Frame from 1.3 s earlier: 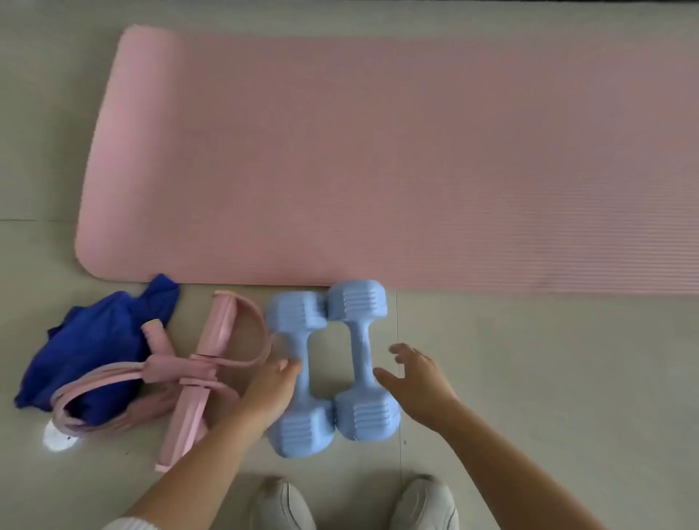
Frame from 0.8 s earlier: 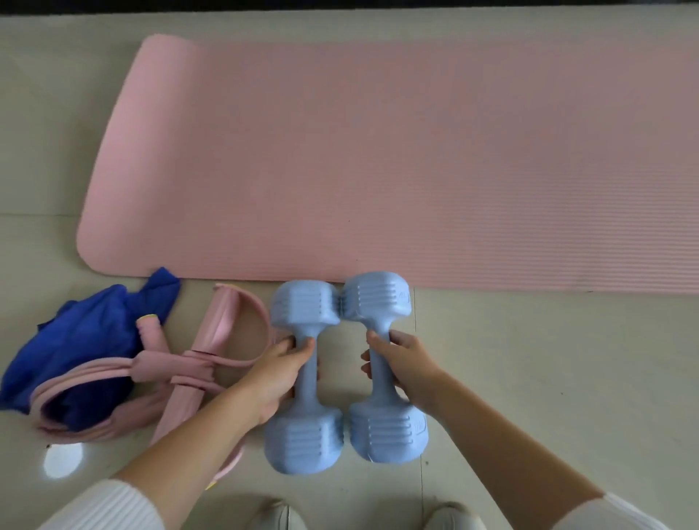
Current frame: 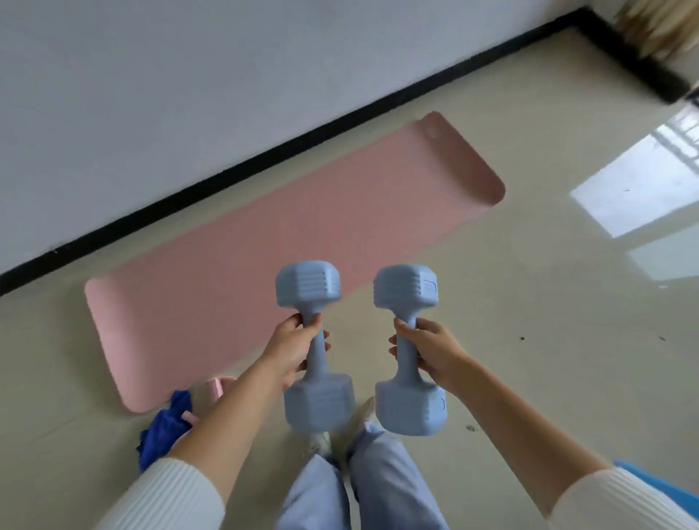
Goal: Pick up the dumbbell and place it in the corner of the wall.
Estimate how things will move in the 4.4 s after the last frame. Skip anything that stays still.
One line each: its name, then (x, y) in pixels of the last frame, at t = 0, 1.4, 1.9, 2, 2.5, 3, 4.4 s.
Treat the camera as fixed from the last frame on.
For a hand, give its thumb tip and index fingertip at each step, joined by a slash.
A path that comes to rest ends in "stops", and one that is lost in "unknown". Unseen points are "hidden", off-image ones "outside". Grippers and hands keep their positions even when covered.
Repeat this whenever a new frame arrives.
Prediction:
light blue dumbbell: (315, 348) outside outside outside outside (656, 80) (658, 71)
light blue dumbbell: (407, 350) outside outside outside outside (666, 96) (666, 91)
left hand: (321, 314)/(324, 321) outside outside outside outside (656, 83)/(652, 87) (649, 79)/(648, 81)
right hand: (394, 323)/(392, 333) outside outside outside outside (663, 95)/(660, 98) (665, 90)/(661, 96)

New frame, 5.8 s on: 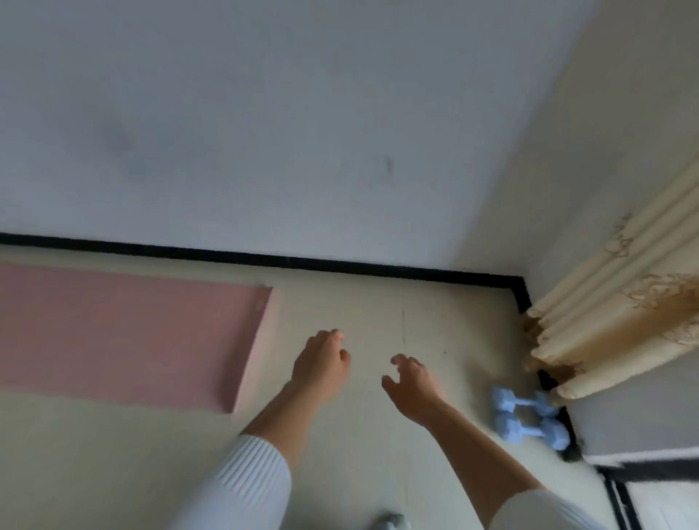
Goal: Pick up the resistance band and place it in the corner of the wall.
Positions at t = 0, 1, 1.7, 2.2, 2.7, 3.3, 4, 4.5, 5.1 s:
left hand: (340, 346)/(339, 334) outside outside outside outside outside outside outside outside
right hand: (384, 373)/(391, 357) outside outside outside outside outside outside outside outside

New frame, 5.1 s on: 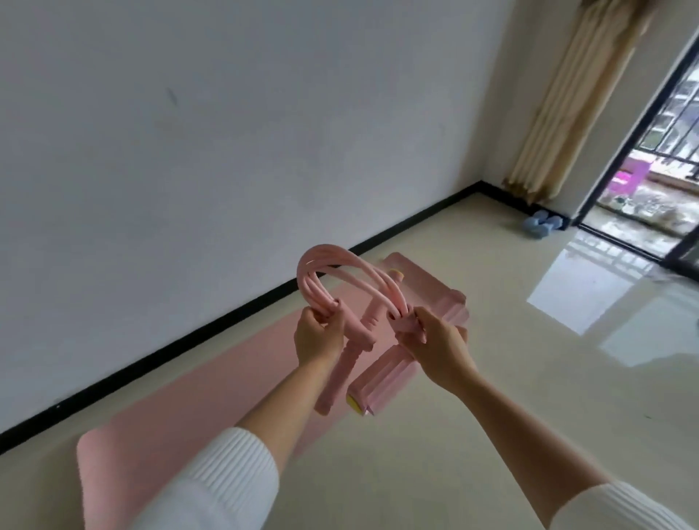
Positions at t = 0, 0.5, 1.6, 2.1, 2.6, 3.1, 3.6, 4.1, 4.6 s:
pink pedal resistance band: (371, 326) (580, 264) (605, 145) (567, 131) (529, 162) (507, 207) stops
left hand: (337, 297)/(331, 309) (571, 232)/(548, 238) (598, 127)/(588, 130) (561, 115)/(555, 117) (524, 151)/(521, 150) (506, 197)/(506, 198) (510, 201)/(509, 204) (508, 204)/(507, 202) (515, 170)/(511, 170)
right hand: (399, 330)/(404, 325) (615, 271)/(627, 266) (626, 137)/(627, 136) (583, 125)/(585, 126) (541, 159)/(543, 159) (514, 199)/(516, 202) (514, 205)/(516, 208) (515, 207)/(515, 209) (520, 172)/(519, 174)

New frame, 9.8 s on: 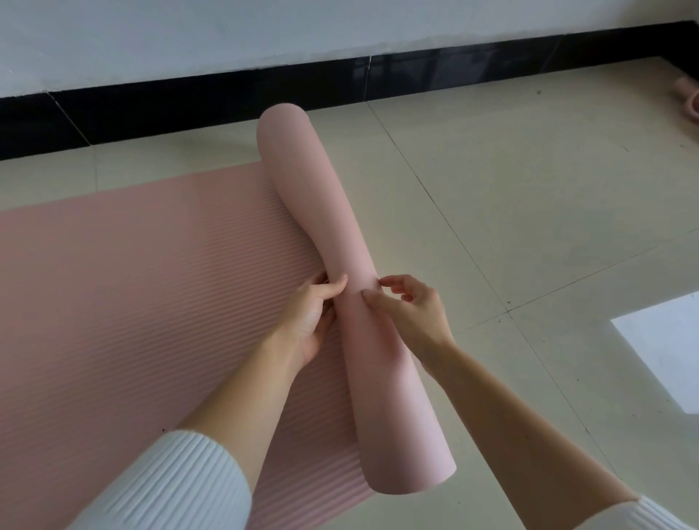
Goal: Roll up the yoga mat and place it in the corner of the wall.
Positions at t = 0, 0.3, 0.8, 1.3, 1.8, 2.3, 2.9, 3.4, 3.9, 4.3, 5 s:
pink yoga mat: (355, 295) (335, 304) (276, 323) (215, 346) (161, 353) (48, 395) outside outside outside (39, 413) (117, 386)
left hand: (349, 281)/(355, 270) (314, 296)/(313, 293) (252, 331)/(263, 341) (160, 360)/(191, 377) (95, 373)/(116, 295) outside outside outside outside outside (71, 411)/(64, 366)
right hand: (366, 290)/(376, 278) (346, 291)/(347, 284) (281, 297)/(268, 285) (242, 313)/(237, 310) (206, 333)/(215, 311) (74, 370)/(68, 352) outside outside outside (37, 403)/(94, 311) (76, 358)/(129, 306)

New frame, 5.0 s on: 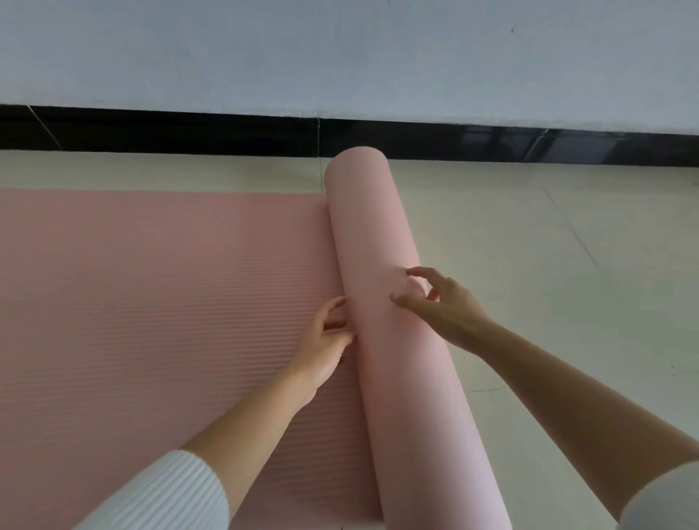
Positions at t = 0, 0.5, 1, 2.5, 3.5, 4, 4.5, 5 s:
pink yoga mat: (393, 322) (362, 317) (306, 324) (209, 329) (47, 351) (97, 343) (204, 319) (117, 338)
left hand: (355, 331)/(355, 300) (333, 308)/(334, 294) (272, 309)/(287, 329) (185, 337)/(173, 309) outside/(16, 323) (31, 330)/(79, 334) (155, 315)/(181, 308) (55, 319)/(79, 307)
right hand: (391, 293)/(405, 270) (382, 308)/(389, 276) (318, 281)/(323, 278) (247, 306)/(262, 276) (18, 319)/(61, 266) (69, 314)/(130, 249) (177, 299)/(240, 242) (99, 265)/(111, 278)

